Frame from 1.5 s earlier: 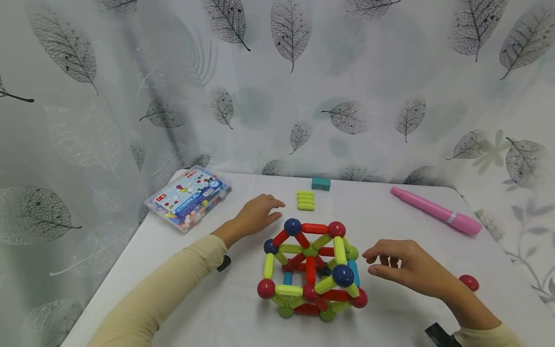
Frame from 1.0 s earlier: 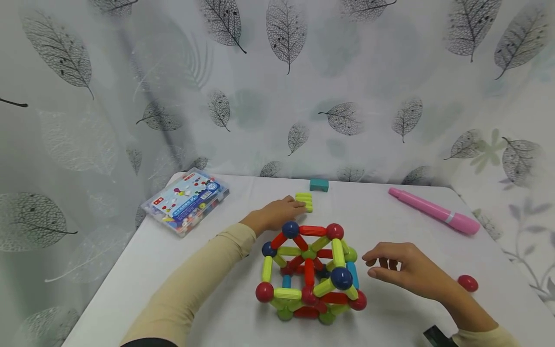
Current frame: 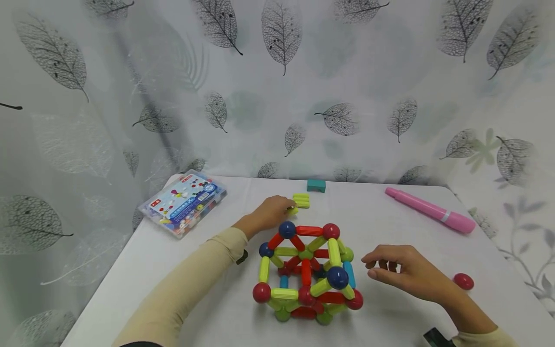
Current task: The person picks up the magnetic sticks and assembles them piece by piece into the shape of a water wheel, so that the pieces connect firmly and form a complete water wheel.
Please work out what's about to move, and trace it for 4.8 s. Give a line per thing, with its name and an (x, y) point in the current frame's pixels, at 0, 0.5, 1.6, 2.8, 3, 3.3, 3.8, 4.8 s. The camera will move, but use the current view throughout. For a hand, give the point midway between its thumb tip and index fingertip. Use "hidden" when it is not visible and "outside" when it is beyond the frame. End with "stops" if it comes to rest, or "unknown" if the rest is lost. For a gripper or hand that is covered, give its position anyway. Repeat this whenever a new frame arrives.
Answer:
lime green magnetic stick: (292, 211) (263, 213) (285, 250) stops
lime green magnetic stick: (302, 205) (302, 205) (302, 205) (302, 205) (305, 206) (297, 213) (291, 209) (259, 257)
left hand: (294, 212) (267, 213) (282, 245) (300, 210) (300, 211) (296, 215) (292, 211) (265, 259)

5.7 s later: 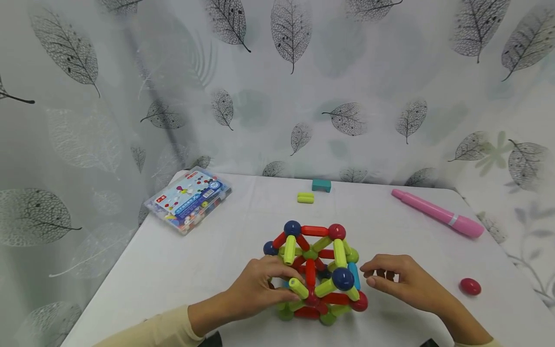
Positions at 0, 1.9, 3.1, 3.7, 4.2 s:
red magnetic ball: (470, 286) hidden (331, 244) (287, 274) (286, 276)
left hand: (305, 289) (271, 257) (273, 263) (272, 263) unknown

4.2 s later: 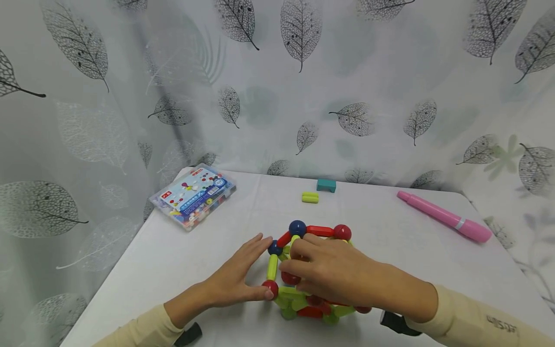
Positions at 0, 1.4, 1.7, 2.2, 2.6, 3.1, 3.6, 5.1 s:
lime green magnetic stick: (310, 200) (310, 200) (310, 200) (316, 200) (306, 209) (289, 205) (272, 241) (282, 283)
right hand: (292, 283) (379, 308) stops

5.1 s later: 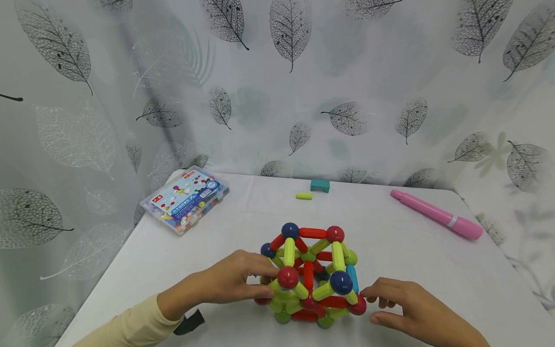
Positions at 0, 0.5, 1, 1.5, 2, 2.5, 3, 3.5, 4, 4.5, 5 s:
lime green magnetic stick: (304, 196) (304, 196) (304, 196) (304, 196) (304, 196) (305, 200) (315, 190) (321, 216) (308, 266) (313, 279) (313, 279)
left hand: (282, 289) (269, 265) (272, 270) stops
right hand: (369, 310) (368, 306) (364, 268) (329, 207) (307, 198) (311, 205) (320, 197) (325, 221) (311, 272) (315, 287) (316, 290)

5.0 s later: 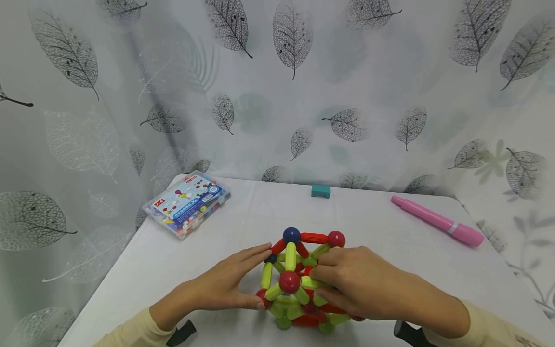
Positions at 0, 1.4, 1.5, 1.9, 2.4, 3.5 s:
lime green magnetic stick: (290, 256) (290, 256) (290, 256) (290, 256) (291, 254) (293, 207)
lime green magnetic stick: (302, 296) (302, 296) (302, 296) (302, 296) (302, 293) (302, 238)
lime green magnetic stick: (273, 292) (273, 292) (273, 292) (273, 292) (275, 289) (281, 236)
lime green magnetic stick: (314, 283) (316, 284) (316, 284) (316, 284) (316, 281) (314, 227)
red magnetic ball: (290, 281) (290, 281) (290, 281) (290, 281) (289, 280) (293, 225)
colorful magnetic water wheel model: (311, 280) (311, 280) (311, 280) (311, 280) (311, 279) (311, 233)
right hand: (317, 294) (360, 269) (358, 274) (356, 280) (356, 280) (347, 233)

